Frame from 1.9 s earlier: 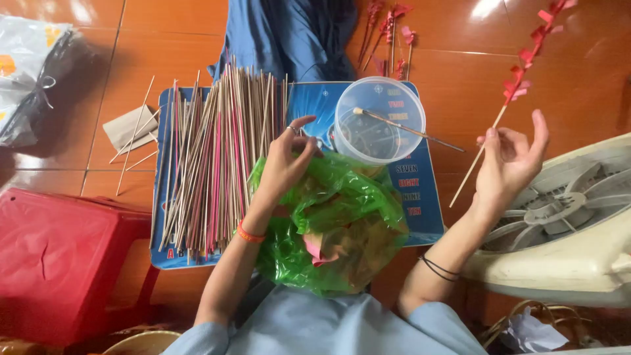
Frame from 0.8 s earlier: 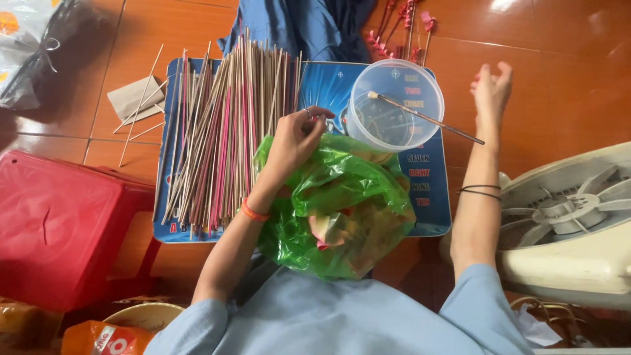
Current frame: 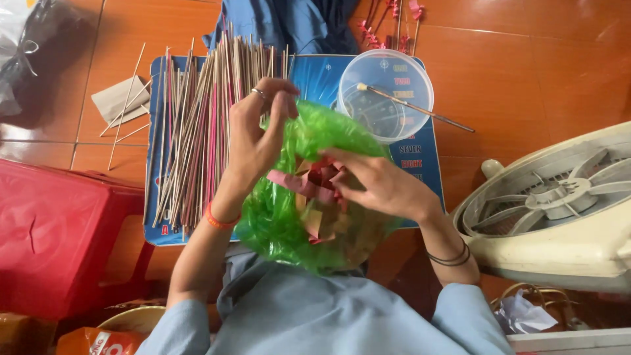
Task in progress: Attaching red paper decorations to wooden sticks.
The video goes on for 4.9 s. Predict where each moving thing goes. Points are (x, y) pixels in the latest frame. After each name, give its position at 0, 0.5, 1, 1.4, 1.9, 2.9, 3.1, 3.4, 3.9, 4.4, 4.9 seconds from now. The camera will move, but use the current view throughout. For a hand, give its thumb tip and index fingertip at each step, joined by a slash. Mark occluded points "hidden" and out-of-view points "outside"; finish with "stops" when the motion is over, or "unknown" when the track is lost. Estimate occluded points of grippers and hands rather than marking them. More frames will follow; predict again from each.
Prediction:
thin wooden stick: hidden hidden hidden hidden hidden (207, 79) (185, 89) (174, 109) (187, 50) (266, 61) (308, 78)
left hand: (284, 93)/(295, 93) (300, 186)/(301, 166) (304, 181)/(318, 162) (237, 74)/(240, 89) (275, 117)/(262, 107) (187, 47)/(195, 30) (149, 56)/(157, 36) (85, 55)/(80, 29) (170, 28)/(171, 30) (260, 102)/(261, 59) (285, 119)/(299, 78)
right hand: (334, 198)/(321, 166) (360, 158)/(359, 108) (372, 106)/(371, 95) (363, 103)/(374, 125) (362, 107)/(379, 125) (363, 105)/(372, 125) (363, 109)/(377, 125) (364, 110)/(380, 127) (385, 92)/(369, 106) (382, 79)/(371, 68) (353, 69)/(362, 21)

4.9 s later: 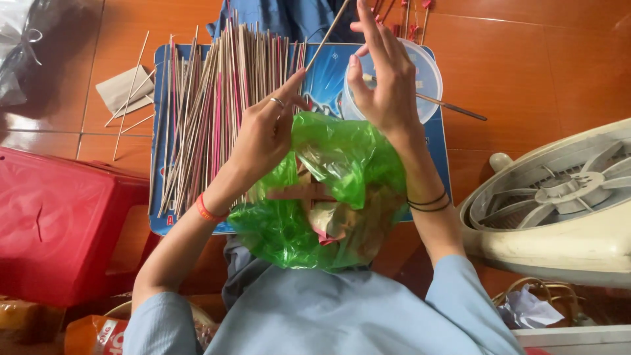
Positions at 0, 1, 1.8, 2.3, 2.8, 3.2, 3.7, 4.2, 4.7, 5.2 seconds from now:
green plastic bag of paper strips: (320, 191) (320, 191) (315, 173) (320, 174) (315, 178) (316, 190) stops
thin wooden stick: (310, 67) (313, 74) (303, 71) (278, 69) (267, 64) (290, 88) (278, 93) (334, 87) (290, 84) (332, 93)
red paper strip: (294, 192) (294, 192) (294, 192) (288, 183) (294, 179) (354, 161) (319, 133) (315, 164) (348, 127) (379, 90)
left hand: (286, 110)/(300, 66) (287, 125)/(305, 74) (271, 100)/(279, 63) (275, 85)/(255, 45) (265, 82)/(241, 38) (285, 112)/(297, 83) (292, 117)/(294, 111) (308, 137)/(308, 126) (292, 117)/(315, 97) (306, 125)/(323, 104)
right hand: (356, 58)/(366, 6) (375, 44)/(398, 0) (329, 149)/(345, 81) (296, 210)/(282, 182) (308, 187)/(325, 113) (353, 116)/(441, 41) (327, 133)/(373, 58) (324, 131)/(319, 56) (354, 87)/(390, 12) (392, 37)/outside

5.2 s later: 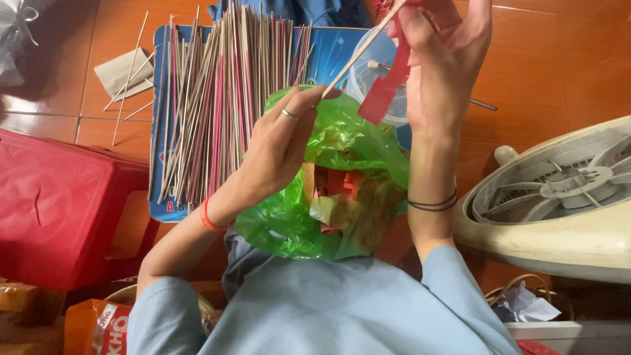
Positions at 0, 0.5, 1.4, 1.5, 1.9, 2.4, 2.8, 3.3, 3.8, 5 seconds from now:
thin wooden stick: (340, 77) (344, 81) (324, 89) (315, 100) (316, 94) (317, 89) (321, 89) (315, 92) (305, 104) (296, 102)
red paper strip: (392, 74) (406, 61) (396, 83) (394, 91) (375, 75) (359, 52) (362, 9) (351, 55) (341, 72) (323, 67)
left hand: (311, 111)/(331, 89) (317, 115)/(335, 90) (290, 100)/(309, 83) (261, 69)/(283, 64) (363, 39)/(370, 13) (349, 41)/(359, 13) (353, 41)/(361, 16) (346, 30)/(345, 11) (332, 51)/(332, 37) (314, 41)/(307, 16)
right hand: (406, 17)/outside outside/(444, 11) outside (399, 5)/outside (376, 26)/outside (373, 26)/outside (367, 18)/outside (367, 27)/outside (344, 44)/outside (331, 56)/(367, 8)

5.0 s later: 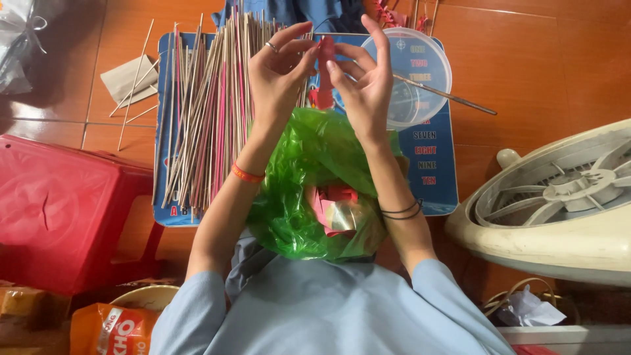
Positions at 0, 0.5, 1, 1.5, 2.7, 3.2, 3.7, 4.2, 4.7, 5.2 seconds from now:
thin wooden stick: (299, 108) (271, 121) (270, 127) (269, 129) (309, 118) (316, 122) (313, 130) stops
red paper strip: (325, 74) (298, 57) (285, 48) (279, 45) (290, 40) (289, 51) (281, 54) (283, 57) stops
left hand: (316, 50)/(310, 25) (278, 42)/(270, 19) (266, 32)/(262, 15) (262, 29)/(261, 14) (264, 33)/(254, 11) (267, 40)/(268, 27) (258, 38)/(259, 24) (257, 39)/(253, 21) stops
right hand: (332, 64)/(368, 17) (302, 91)/(326, 52) (270, 117)/(296, 71) (272, 125)/(293, 68) (302, 121)/(325, 62) (311, 117)/(331, 66) (305, 127)/(326, 71) (301, 124)/(318, 78) (307, 120)/(329, 65) (302, 125)/(325, 69)

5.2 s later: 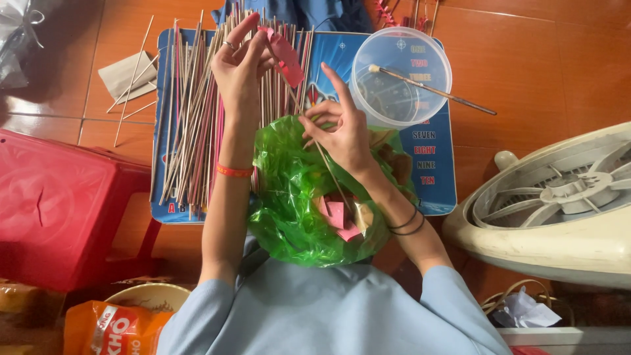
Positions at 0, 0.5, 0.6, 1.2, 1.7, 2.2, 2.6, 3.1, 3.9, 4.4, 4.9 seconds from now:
red paper strip: (286, 56) (288, 55) (293, 59) (289, 53) (281, 62) (275, 58) (277, 66) (280, 61) (289, 66) (285, 61) (275, 62)
left hand: (261, 36)/(254, 13) (265, 36)/(257, 12) (266, 36)/(258, 12) (257, 35)/(258, 33) (261, 38)/(266, 34) (260, 40)/(266, 38) (265, 41)/(273, 41) (271, 49)/(277, 48) (276, 50)/(282, 46) (271, 50)/(278, 49) (263, 47)/(271, 45)
right hand: (302, 123)/(325, 66) (303, 122)/(317, 72) (305, 117)/(320, 65) (303, 122)/(317, 70) (300, 127)/(307, 81) (362, 92)/(343, 83) (377, 78)/(366, 103) (360, 88)/(367, 110) (304, 67)/(288, 39) (297, 78)/(297, 43) (287, 101)/(289, 50)

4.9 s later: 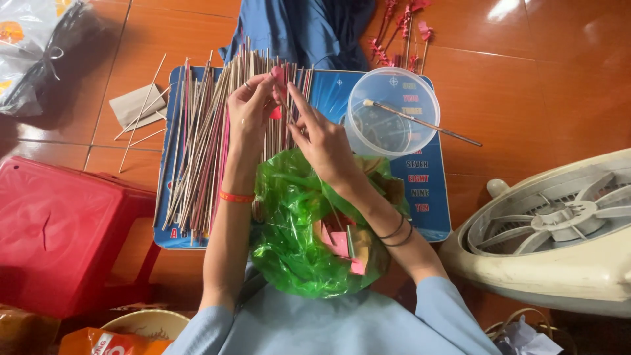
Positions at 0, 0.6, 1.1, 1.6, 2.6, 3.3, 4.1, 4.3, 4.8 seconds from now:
thin wooden stick: (313, 158) (309, 152) (313, 146) (313, 147) (311, 144) (310, 145) (311, 145) (310, 144) (305, 145)
left hand: (267, 77)/(275, 76) (268, 75)/(276, 73) (266, 72)/(271, 68) (265, 74)/(270, 70) (267, 74)/(272, 64) (261, 71)/(266, 64) (265, 72)/(268, 66) (264, 70)/(268, 66) (264, 70)/(267, 60)
right hand: (289, 127)/(293, 83) (291, 124)/(298, 78) (293, 118)/(304, 77) (295, 118)/(305, 78) (290, 121)/(303, 76) (290, 122)/(302, 78) (294, 118)/(304, 75) (295, 120)/(302, 74) (289, 126)/(297, 80)

